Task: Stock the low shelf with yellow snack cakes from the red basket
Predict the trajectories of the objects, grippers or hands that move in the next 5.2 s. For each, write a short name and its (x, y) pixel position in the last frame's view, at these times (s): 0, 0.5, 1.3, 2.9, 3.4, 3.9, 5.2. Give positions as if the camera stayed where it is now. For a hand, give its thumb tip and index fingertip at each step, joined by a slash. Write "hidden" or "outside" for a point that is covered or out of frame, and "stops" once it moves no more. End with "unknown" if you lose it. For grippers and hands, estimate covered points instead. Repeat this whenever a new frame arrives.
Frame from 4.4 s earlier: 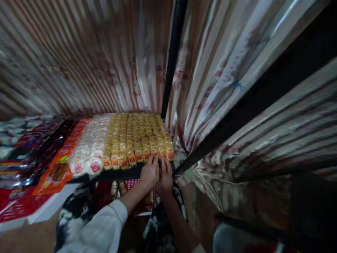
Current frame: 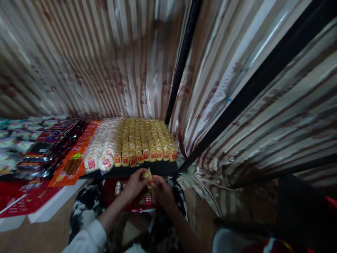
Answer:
yellow snack cake: (148, 177) (159, 159) stops
left hand: (148, 179)/(149, 173) (157, 161)/(158, 153) (159, 159)/(159, 150) unknown
right hand: (153, 183)/(151, 178) (162, 173)/(164, 163) (163, 169)/(161, 160) unknown

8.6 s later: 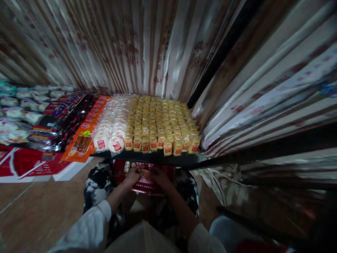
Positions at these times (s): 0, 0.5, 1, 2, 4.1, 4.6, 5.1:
yellow snack cake: (146, 173) (157, 174) (173, 162) (187, 149) stops
left hand: (146, 172)/(145, 168) (157, 181)/(150, 178) (177, 168)/(174, 163) (186, 161)/(189, 153) unknown
right hand: (147, 172)/(148, 171) (160, 177)/(161, 171) (189, 175)/(187, 167) (189, 168)/(188, 157) unknown

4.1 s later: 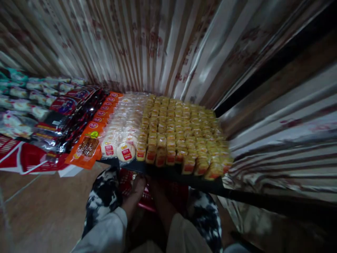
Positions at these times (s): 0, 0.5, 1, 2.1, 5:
yellow snack cake: hidden (150, 182) (152, 192) (179, 166) (179, 164)

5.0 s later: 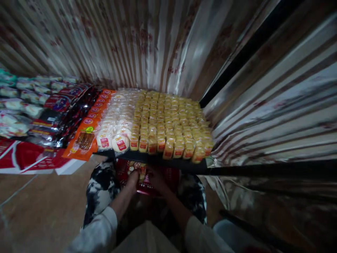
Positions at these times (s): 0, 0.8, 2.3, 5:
yellow snack cake: (142, 173) (149, 185) (161, 150) (160, 151)
left hand: (141, 172)/(144, 172) (149, 185)/(146, 173) (157, 154)/(156, 153) (146, 184)/(150, 175)
right hand: (148, 173)/(144, 167) (154, 187)/(155, 177) (170, 165)/(169, 158) (151, 173)/(147, 176)

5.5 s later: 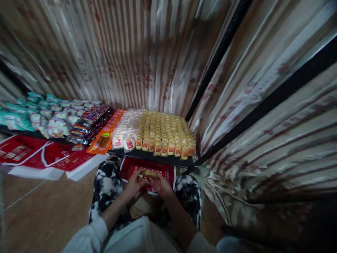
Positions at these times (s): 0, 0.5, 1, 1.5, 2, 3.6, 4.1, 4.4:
yellow snack cake: (150, 174) (149, 174) (149, 169) (150, 150) (152, 149) stops
left hand: (145, 180)/(146, 170) (144, 176)/(142, 171) (147, 173)/(146, 167) (150, 155)/(147, 153) (150, 152)/(147, 149) unknown
right hand: (156, 172)/(154, 174) (155, 174)/(154, 173) (153, 168)/(155, 160) (154, 159)/(154, 154) (159, 158)/(156, 153) (144, 178)/(146, 180) unknown

